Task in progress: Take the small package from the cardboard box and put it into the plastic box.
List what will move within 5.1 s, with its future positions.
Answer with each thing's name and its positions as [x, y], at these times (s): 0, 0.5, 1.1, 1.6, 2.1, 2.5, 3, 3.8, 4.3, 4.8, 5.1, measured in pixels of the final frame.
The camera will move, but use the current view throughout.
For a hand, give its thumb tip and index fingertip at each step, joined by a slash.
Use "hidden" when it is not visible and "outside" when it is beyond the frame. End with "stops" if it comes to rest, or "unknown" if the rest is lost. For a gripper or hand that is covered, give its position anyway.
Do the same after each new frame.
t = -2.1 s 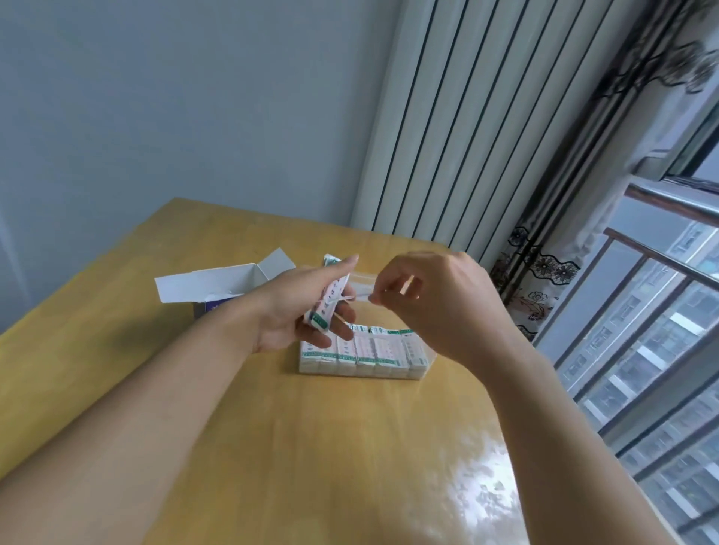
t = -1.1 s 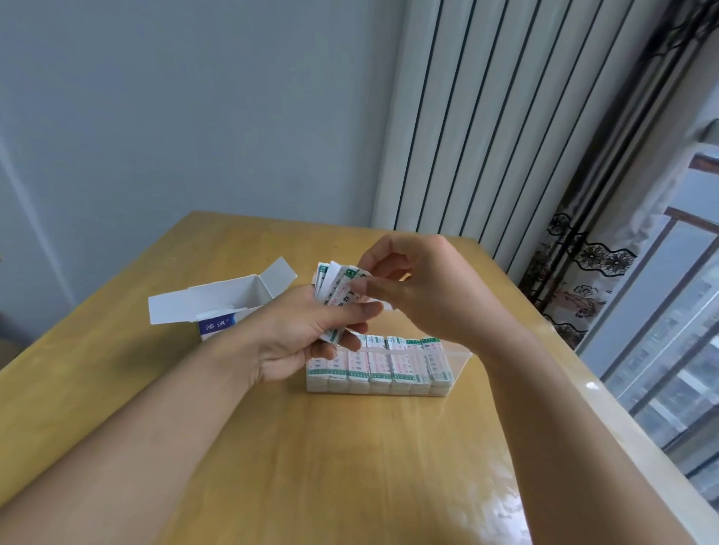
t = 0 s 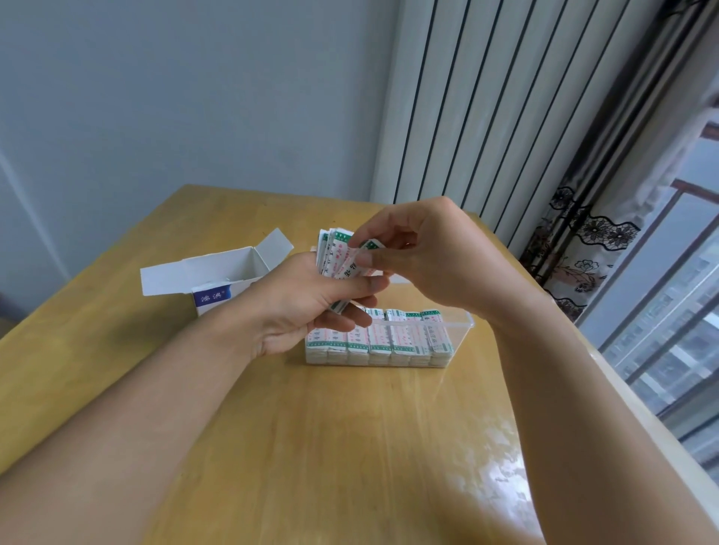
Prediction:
small stack of green and white bandage packets: [335, 264] [322, 249] [359, 239] [367, 246] [368, 249] [356, 240] stops
green and white bandage packet: [357, 270] [430, 227] [431, 292] [414, 245] [421, 244] [432, 316] [422, 324] [420, 331] stops
left hand: [389, 282]/[384, 275] [374, 251]/[361, 252] [402, 243]/[387, 251] [403, 227]/[407, 255] [400, 238]/[405, 257] [386, 238]/[383, 256] [390, 245]/[380, 255] stops
right hand: [358, 257]/[354, 245] [442, 220]/[441, 205] [434, 280]/[423, 272] [424, 239]/[421, 230] [438, 235]/[438, 222] [434, 297]/[419, 290] [421, 307]/[409, 299] [426, 295]/[407, 295] [420, 296]/[409, 301] [422, 299]/[394, 303] [425, 295]/[400, 296]

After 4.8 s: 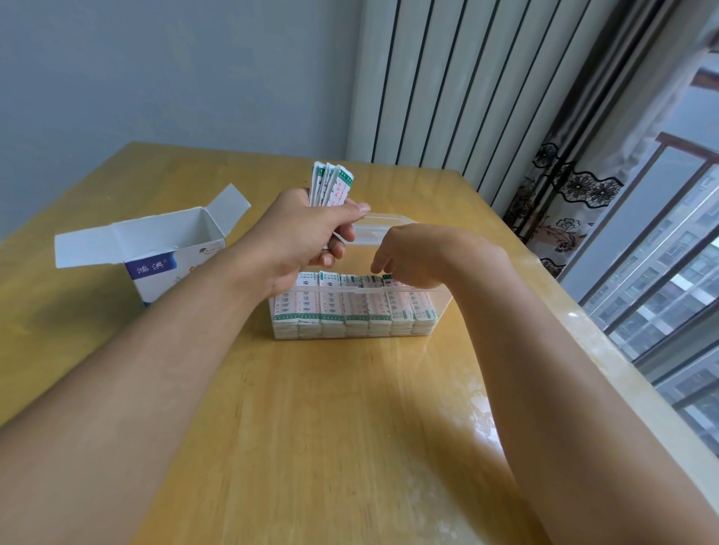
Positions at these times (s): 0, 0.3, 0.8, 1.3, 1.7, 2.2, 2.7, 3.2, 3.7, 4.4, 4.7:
small stack of green and white bandage packets: [329, 200] [328, 199] [348, 214] [335, 201] [327, 202] [325, 199] [327, 195] [327, 200] [328, 200] [326, 201] [322, 195]
green and white bandage packet: hidden hidden [370, 213] [372, 206] [367, 195] [363, 207] [364, 209] [420, 274] [418, 287] [418, 295] [419, 295]
left hand: [362, 206]/[355, 213] [360, 206]/[355, 212] [363, 215]/[380, 214] [363, 197]/[372, 205] [351, 186]/[365, 206] [356, 199]/[356, 210] [356, 205]/[354, 205] [351, 207]/[354, 213] [360, 209]/[355, 207] [359, 208]/[354, 205] [357, 200]/[354, 200]
right hand: [402, 262]/[371, 268] [405, 257]/[378, 260] [369, 195]/[370, 180] [378, 197]/[379, 180] [380, 187]/[389, 186] [379, 199]/[373, 187] [378, 202]/[376, 197] [428, 249]/[410, 258] [411, 275]/[397, 266] [409, 258]/[382, 250] [412, 259]/[397, 257]

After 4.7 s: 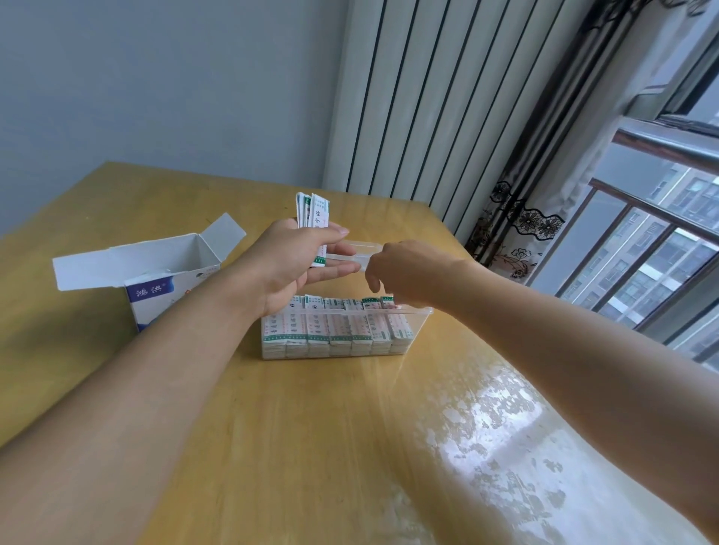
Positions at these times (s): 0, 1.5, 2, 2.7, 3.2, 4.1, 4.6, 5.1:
small stack of green and white bandage packets: [313, 227] [286, 220] [267, 187] [246, 156] [250, 159] [254, 178] [265, 202] [312, 242]
green and white bandage packet: hidden [320, 225] [345, 211] [276, 307] [274, 312] stops
left hand: [345, 233]/[342, 232] [304, 219]/[324, 227] [276, 191]/[295, 204] [251, 161]/[281, 179] [255, 166]/[284, 181] [270, 178]/[291, 191] [288, 211]/[304, 207] [314, 253]/[348, 258]
right hand: [391, 285]/[376, 282] [323, 222]/[323, 200] [349, 209]/[350, 191] [287, 288]/[277, 284] [291, 291]/[272, 287] [310, 298]/[293, 296] [329, 229]/[338, 226] [324, 226]/[324, 212]

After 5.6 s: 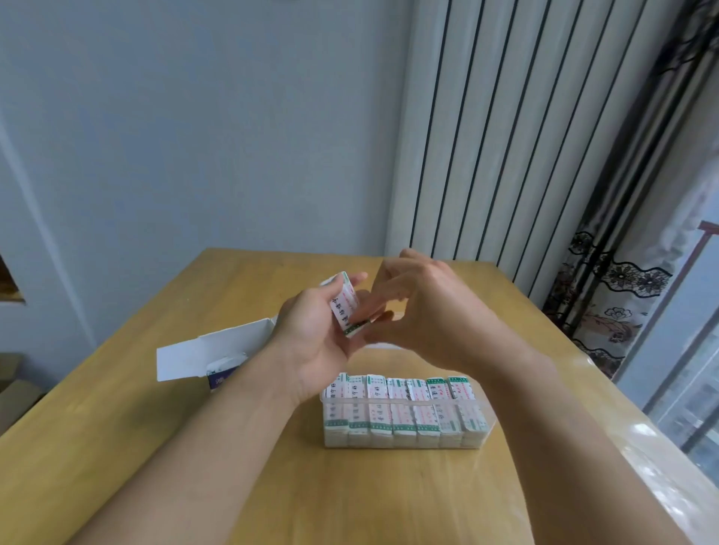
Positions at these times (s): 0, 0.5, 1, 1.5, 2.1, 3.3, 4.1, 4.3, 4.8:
white and blue cardboard box: [238, 357] [238, 357] [238, 357] [238, 357] [238, 357] [238, 357] [238, 357] [238, 357] [202, 370]
small stack of green and white bandage packets: [346, 305] [356, 321] [357, 327] [367, 375] [361, 398] [359, 406] stops
left hand: [343, 273]/[370, 276] [345, 255]/[377, 310] [358, 304]/[387, 320] [331, 268]/[340, 265] [339, 271]/[350, 273] [340, 273]/[358, 280] [322, 259]/[319, 252] [298, 348]/[253, 290] [250, 384]/[194, 295]
right hand: [352, 334]/[351, 315] [360, 292]/[357, 279] [365, 292]/[364, 280] [372, 350]/[367, 341] [363, 373]/[357, 362] [371, 367]/[352, 369] [389, 324]/[370, 317] [379, 308]/[364, 301] [267, 335]/[250, 329]

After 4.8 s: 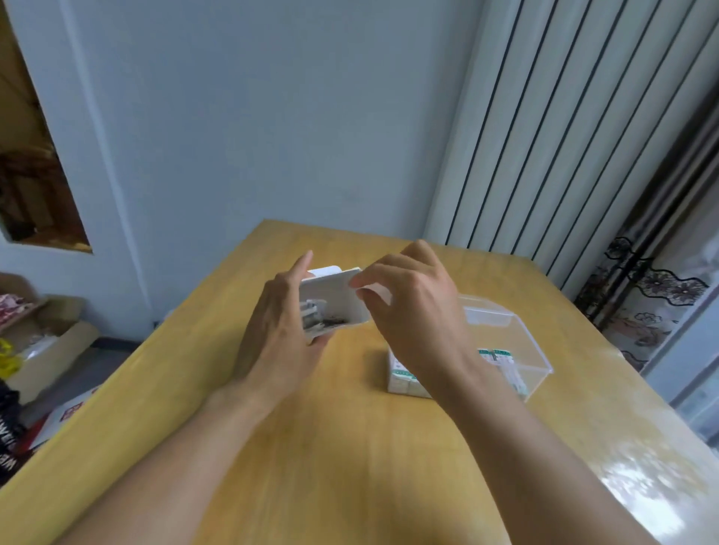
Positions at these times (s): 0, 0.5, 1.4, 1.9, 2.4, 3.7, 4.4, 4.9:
white and blue cardboard box: [330, 307] [332, 308] [329, 326] [327, 328] [322, 334] [330, 313] stops
thick bunch of green and white bandage packets: [312, 316] hidden hidden [322, 331] [320, 310] [460, 282] [424, 271] [421, 270]
left hand: [336, 331]/[304, 253] [326, 337]/[309, 250] [334, 358]/[305, 252] [342, 361]/[292, 248] [341, 354]/[283, 246] [459, 288]/[465, 312] [425, 279]/[443, 283] [428, 274]/[453, 280]
right hand: [365, 290]/[354, 283] [315, 333]/[312, 356] [323, 363]/[333, 359] [308, 349]/[329, 351] [323, 308]/[321, 314] [468, 252]/[456, 257] [478, 238]/[480, 242] [436, 294]/[419, 290]

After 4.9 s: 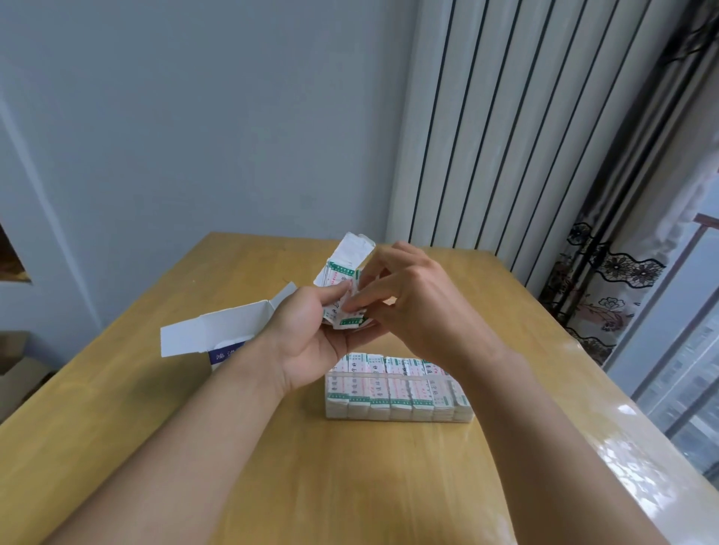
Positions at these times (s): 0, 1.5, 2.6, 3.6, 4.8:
thick bunch of green and white bandage packets: [345, 281] [342, 305] [362, 309] stops
left hand: [355, 284]/[383, 288] [343, 289]/[376, 297] [366, 264]/[399, 313] [412, 324]/[395, 325] [366, 295]/[395, 304]
right hand: [363, 306]/[341, 304] [352, 302]/[351, 287] [366, 282]/[361, 298] [367, 282]/[363, 261] [371, 291]/[376, 273]

